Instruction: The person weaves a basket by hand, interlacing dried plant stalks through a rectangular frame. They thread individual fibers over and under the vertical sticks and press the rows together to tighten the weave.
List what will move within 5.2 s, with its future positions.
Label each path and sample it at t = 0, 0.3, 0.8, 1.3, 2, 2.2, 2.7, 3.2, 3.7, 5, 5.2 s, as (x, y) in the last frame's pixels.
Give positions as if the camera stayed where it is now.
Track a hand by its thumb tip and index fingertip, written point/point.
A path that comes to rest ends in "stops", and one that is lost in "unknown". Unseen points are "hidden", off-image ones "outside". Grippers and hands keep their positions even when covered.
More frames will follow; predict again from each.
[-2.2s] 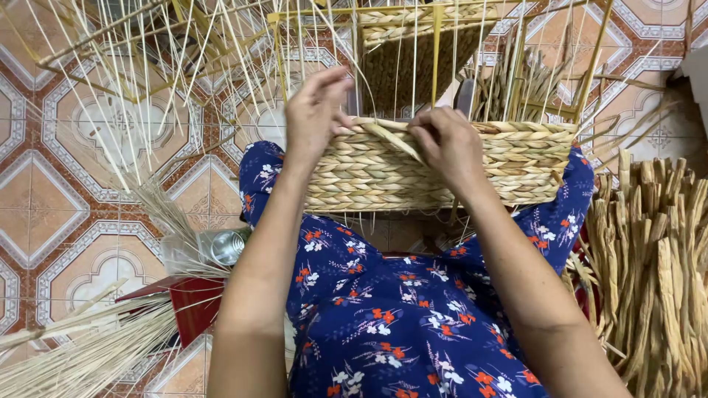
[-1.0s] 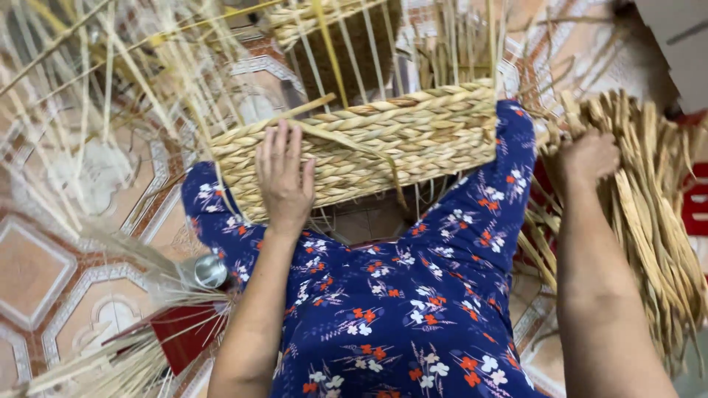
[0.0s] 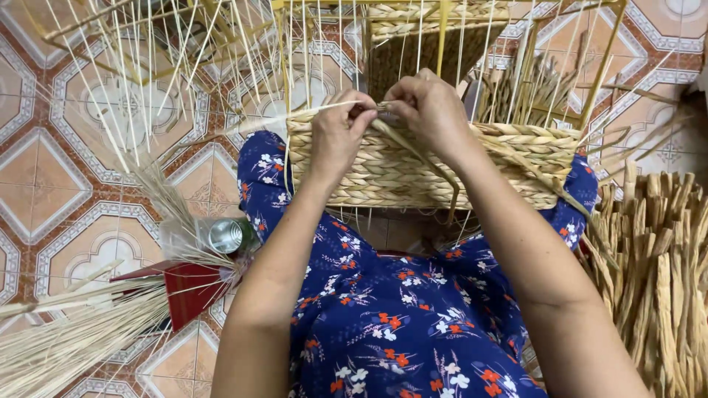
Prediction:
rectangular woven basket with yellow frame: (426, 155) (423, 152) (416, 158) (429, 147) (436, 149) (440, 149) (438, 148) (427, 157) (430, 149) (436, 154) (434, 155)
long dried plant stalk: (533, 172) (538, 181) (542, 197) (566, 212) (453, 190) (460, 217) (467, 226) (588, 241) (513, 128) (582, 227) (604, 255)
left hand: (374, 111)/(369, 106) (370, 124)/(365, 118) (379, 102)/(371, 94) (395, 112)/(387, 114) (391, 98)/(389, 103) (404, 117)/(400, 123) (384, 85)/(382, 80) (409, 127)/(417, 117) (403, 108)/(405, 108) (407, 109)/(414, 76) (421, 131)/(437, 101)
right hand: (393, 107)/(396, 106) (382, 112)/(384, 100) (389, 152)/(413, 142) (433, 75)/(440, 73) (521, 50)/(514, 62) (490, 84)/(476, 83) (479, 132)/(497, 124) (425, 133)/(430, 122) (442, 93)/(445, 71) (465, 152)/(471, 137) (487, 193)/(482, 168)

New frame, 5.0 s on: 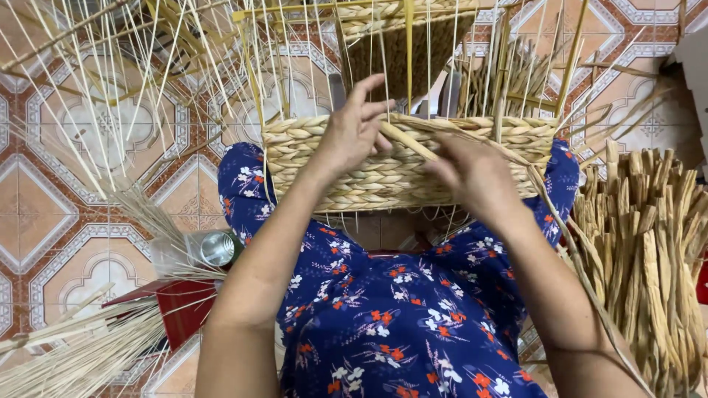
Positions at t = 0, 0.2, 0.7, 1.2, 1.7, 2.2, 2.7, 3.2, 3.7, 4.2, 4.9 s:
rectangular woven basket with yellow frame: (407, 155) (406, 156) (412, 151) (409, 152) (409, 153) (414, 152) (413, 156) (413, 155) (419, 159) (436, 140) (426, 146)
long dried plant stalk: (556, 216) (580, 242) (543, 224) (511, 209) (483, 196) (483, 196) (483, 196) (483, 196) (483, 196) (503, 88) (521, 85)
left hand: (375, 112)/(378, 78) (391, 133)/(403, 101) (399, 119)/(392, 121) (407, 103)/(406, 106) (365, 99)/(374, 95) (279, 158)/(274, 139) (281, 163)/(276, 146) (290, 168)/(274, 145) (344, 154)/(351, 135) (428, 114)/(431, 110) (423, 111)/(427, 103)
right hand: (435, 151)/(440, 135) (461, 190)/(455, 165) (436, 116)/(441, 102) (424, 93)/(426, 63) (446, 94)/(438, 88) (510, 114)/(501, 114) (563, 120)/(551, 120) (566, 122)/(552, 122) (541, 165)/(537, 161) (530, 60)/(531, 43) (437, 78)/(431, 78)

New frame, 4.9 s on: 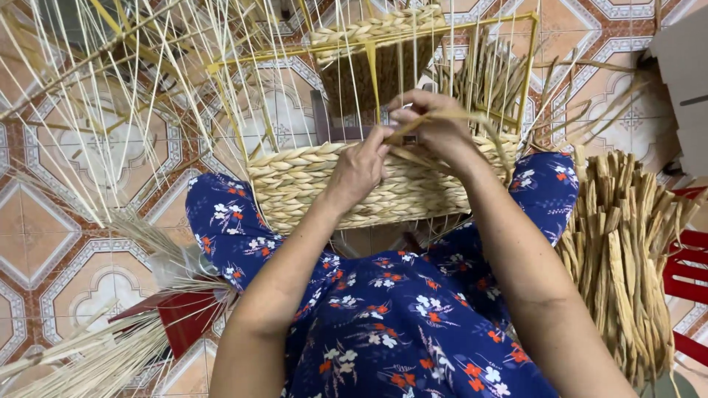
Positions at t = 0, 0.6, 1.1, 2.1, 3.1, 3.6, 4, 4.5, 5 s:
rectangular woven basket with yellow frame: (393, 177) (391, 184) (388, 184) (389, 187) (401, 178) (403, 184) (409, 183) (403, 183) (393, 183)
long dried plant stalk: (476, 119) (506, 129) (546, 198) hidden (497, 222) (481, 123) (513, 163) (464, 121) (481, 144)
left hand: (387, 144)/(391, 136) (399, 145)/(400, 144) (391, 127)/(393, 129) (402, 137)/(401, 135) (411, 139)/(407, 114) (433, 144)/(428, 146) (418, 138)/(423, 134) (430, 137)/(433, 129) (435, 135)/(437, 135)
right hand: (397, 112)/(392, 112) (471, 146)/(461, 124) (452, 170)/(464, 158) (493, 100)/(486, 112) (511, 137)/(514, 128) (490, 116)/(489, 106) (429, 127)/(430, 108) (509, 115)/(491, 99) (483, 146)/(498, 136)

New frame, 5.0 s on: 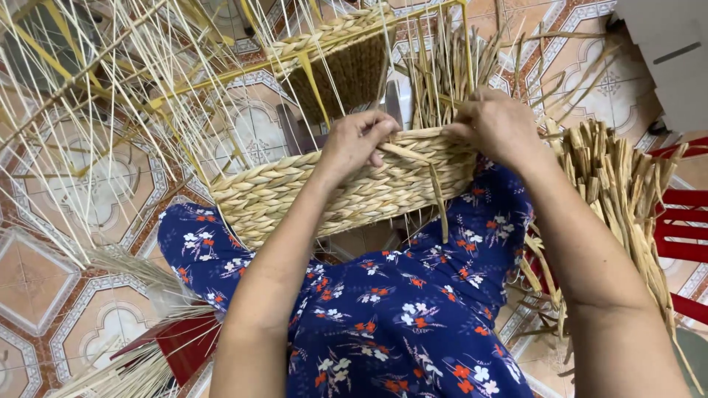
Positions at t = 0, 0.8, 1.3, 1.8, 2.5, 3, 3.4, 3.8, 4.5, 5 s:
rectangular woven basket with yellow frame: (360, 182) (335, 177) (357, 183) (364, 179) (355, 169) (352, 173) (363, 176) (337, 178) stops
long dried plant stalk: (437, 133) (452, 174) (467, 214) (466, 232) stops
wide pale dried plant stalk: hidden hidden hidden hidden hidden (598, 240) (580, 200) (496, 214) (512, 211) (468, 224)
left hand: (393, 129)/(397, 128) (397, 123)/(393, 129) (394, 115)/(394, 119) (407, 120)/(413, 119) (327, 138)/(334, 128) (328, 141)/(335, 132) (344, 141)/(349, 131) (441, 155)/(440, 136) (390, 127)/(390, 121) (381, 134)/(380, 130)
right hand: (446, 132)/(460, 120) (415, 119)/(416, 117) (449, 92)/(442, 100) (444, 124)/(453, 115) (573, 218)/(581, 215) (589, 212)/(593, 215) (579, 160)/(589, 146) (446, 152)/(455, 133) (638, 168)/(631, 165) (698, 207)/(697, 202)

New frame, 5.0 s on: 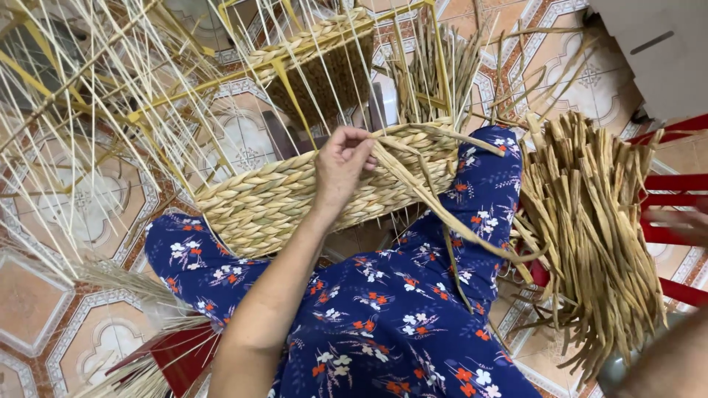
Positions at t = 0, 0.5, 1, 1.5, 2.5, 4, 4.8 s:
rectangular woven basket with yellow frame: (310, 182) (310, 182) (322, 186) (312, 187) (327, 182) (336, 175) (341, 174)
long dried plant stalk: (448, 241) (448, 241) (448, 241) (448, 241) (479, 71) hidden hidden
wide pale dried plant stalk: (459, 227) (420, 142) (568, 138) (544, 151) (547, 150) (553, 110) (484, 82)
left hand: (370, 141)/(368, 137) (382, 141)/(385, 134) (390, 141)/(383, 138) (387, 154)/(379, 153) (392, 135)/(392, 133) (424, 135)/(423, 135) (412, 123)/(412, 122)
right hand: (688, 201)/(686, 196) (422, 135)/(434, 131) (448, 123)/(450, 111) (390, 145)/(391, 134) (406, 124)/(409, 116) (457, 119)/(465, 112) (497, 76)/(478, 83)

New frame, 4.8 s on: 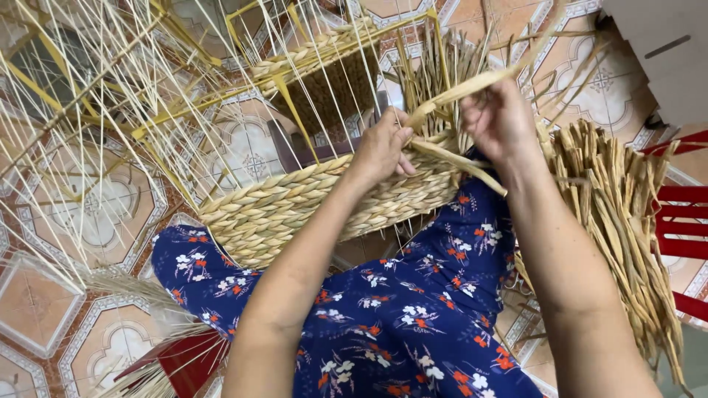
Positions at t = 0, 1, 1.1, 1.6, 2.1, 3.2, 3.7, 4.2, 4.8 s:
rectangular woven basket with yellow frame: (330, 186) (325, 184) (323, 183) (325, 183) (346, 194) (329, 183) stops
long dried plant stalk: hidden (491, 222) (491, 222) (468, 236) hidden hidden hidden hidden hidden
wide pale dried plant stalk: (481, 83) (452, 130) (458, 127) (493, 128) hidden (454, 136) (453, 133) (457, 136) (606, 79)
left hand: (409, 127)/(409, 125) (408, 113)/(408, 108) (388, 112)/(386, 106) (412, 114)/(406, 109) (430, 126)/(435, 127) (436, 124)/(441, 119) (421, 119)/(416, 102) (425, 115)/(423, 109) (447, 131)/(444, 124)
right hand: (493, 77)/(475, 84) (462, 131)/(473, 130) (471, 114)/(483, 107) (440, 162)/(444, 160) (458, 134)/(452, 132) (461, 122)/(469, 101) (473, 123)/(478, 120) (474, 133)/(481, 121) (481, 111)/(487, 98)

